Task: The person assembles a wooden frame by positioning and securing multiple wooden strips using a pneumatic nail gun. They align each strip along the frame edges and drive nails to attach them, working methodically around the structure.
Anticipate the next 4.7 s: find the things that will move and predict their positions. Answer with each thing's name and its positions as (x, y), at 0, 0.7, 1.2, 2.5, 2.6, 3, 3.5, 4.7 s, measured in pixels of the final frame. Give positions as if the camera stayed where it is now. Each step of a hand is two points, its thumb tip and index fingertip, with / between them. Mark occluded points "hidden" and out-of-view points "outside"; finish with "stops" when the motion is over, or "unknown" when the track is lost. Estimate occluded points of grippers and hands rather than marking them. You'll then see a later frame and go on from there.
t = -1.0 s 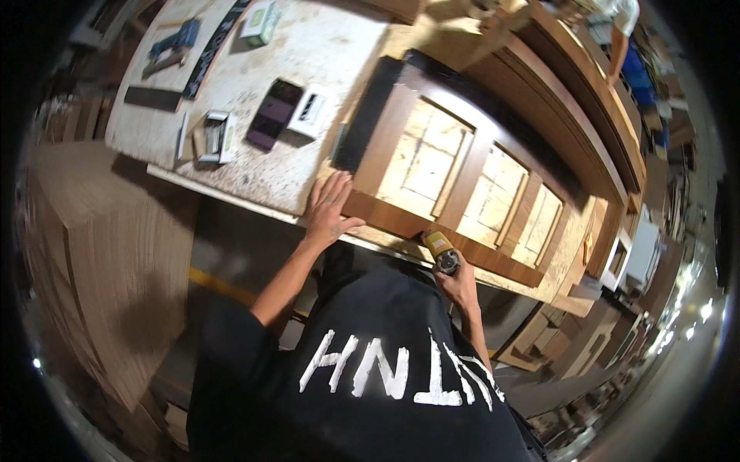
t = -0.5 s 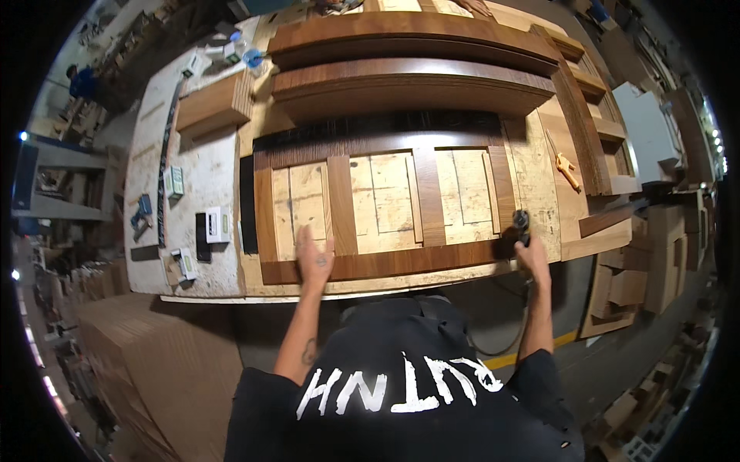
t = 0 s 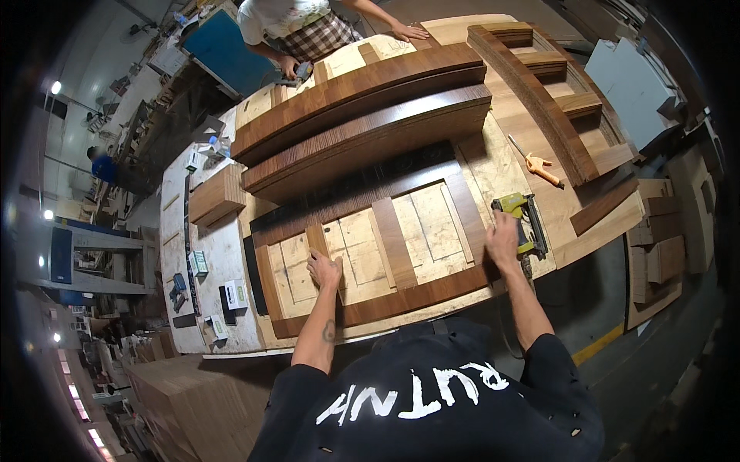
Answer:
brown wooden frame with three openings: (365, 245) (358, 233) (364, 213) (368, 253) (367, 253) (365, 255) (365, 254) (373, 251)
left hand: (340, 260)/(309, 250) (313, 249)/(296, 249) (268, 246)/(267, 237) (336, 308)/(344, 317) (335, 306)/(343, 316) (329, 308)/(344, 322) (347, 306)/(355, 312) (415, 228)/(390, 215)
right hand: (490, 226)/(496, 212) (481, 209)/(503, 199) (521, 179)/(506, 166) (478, 212)/(491, 195) (476, 209)/(488, 193) (469, 215)/(488, 197) (480, 205)/(501, 201) (514, 242)/(524, 210)

